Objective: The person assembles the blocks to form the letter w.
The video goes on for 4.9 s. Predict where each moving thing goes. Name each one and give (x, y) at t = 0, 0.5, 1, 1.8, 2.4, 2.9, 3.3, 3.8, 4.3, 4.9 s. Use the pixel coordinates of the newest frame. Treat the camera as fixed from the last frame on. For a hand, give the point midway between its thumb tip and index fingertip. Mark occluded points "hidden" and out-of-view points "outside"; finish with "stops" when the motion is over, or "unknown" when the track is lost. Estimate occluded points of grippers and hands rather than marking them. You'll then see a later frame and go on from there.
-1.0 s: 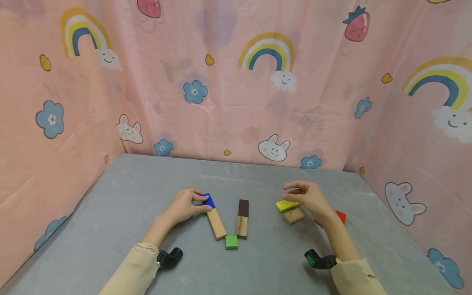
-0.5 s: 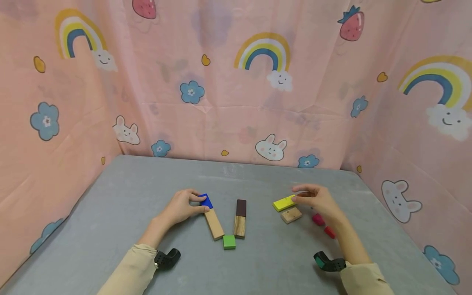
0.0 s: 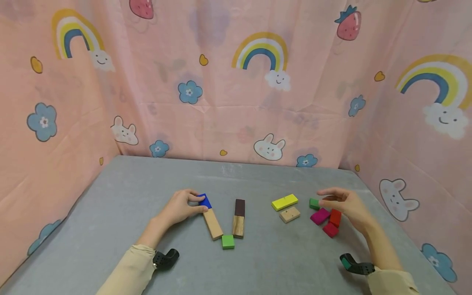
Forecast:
small dark green square block: (314, 203) (314, 203) (313, 203) (313, 202) (311, 195) (299, 193) (280, 196) (259, 198) (253, 197) (247, 197)
right hand: (323, 196) (324, 201) (319, 204) (318, 202) (315, 194) (304, 193) (286, 198) (266, 199) (259, 196) (254, 199)

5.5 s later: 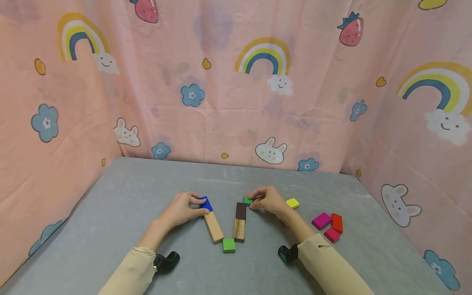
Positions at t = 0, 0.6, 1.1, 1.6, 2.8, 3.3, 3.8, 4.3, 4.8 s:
right hand: (256, 202) (257, 205) (260, 206) (269, 206) (346, 219) (342, 222) (342, 224) (342, 223) (343, 216)

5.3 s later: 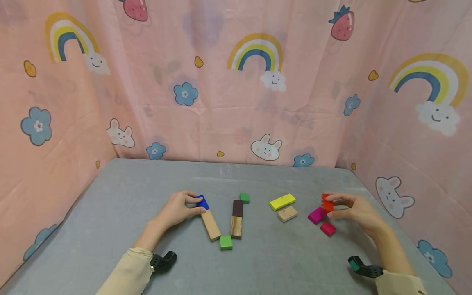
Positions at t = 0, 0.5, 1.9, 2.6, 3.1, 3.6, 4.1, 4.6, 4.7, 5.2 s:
orange-red rectangular block: (327, 203) (310, 205) (256, 212) stops
right hand: (331, 205) (315, 208) (265, 215) (265, 212) (265, 212) (265, 211) (265, 211) (265, 212) (265, 212) (290, 201)

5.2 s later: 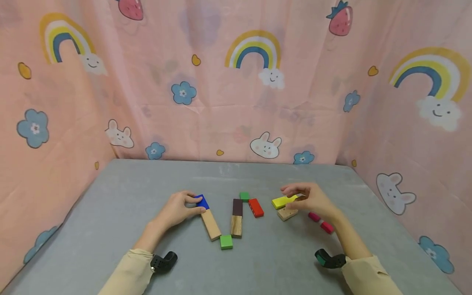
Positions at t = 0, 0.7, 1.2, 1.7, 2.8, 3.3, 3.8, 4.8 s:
light wooden block with dark spots: (287, 213) (287, 213) (287, 214) (287, 224) (279, 224) (271, 227) (268, 226) (265, 225)
right hand: (290, 199) (297, 212) (296, 218) (296, 228) (284, 225) (277, 228) stops

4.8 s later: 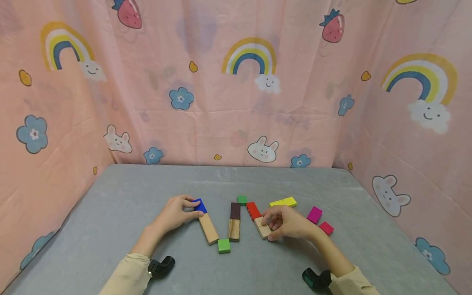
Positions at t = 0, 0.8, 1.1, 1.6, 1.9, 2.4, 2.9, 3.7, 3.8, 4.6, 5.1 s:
right hand: (271, 230) (271, 231) (271, 230) (281, 221) (306, 214) (334, 225) (331, 230) (332, 231) (332, 231) (330, 230) (326, 230)

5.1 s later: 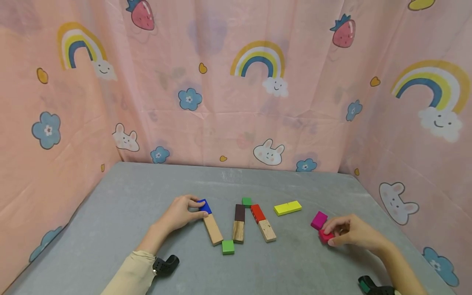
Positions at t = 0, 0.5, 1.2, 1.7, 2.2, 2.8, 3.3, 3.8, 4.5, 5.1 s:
small crimson square block: (327, 235) (319, 236) (296, 232) (282, 243) stops
right hand: (332, 236) (324, 235) (301, 233) (289, 245) (289, 246) (288, 245) (288, 245) (294, 236) (296, 208) (289, 206)

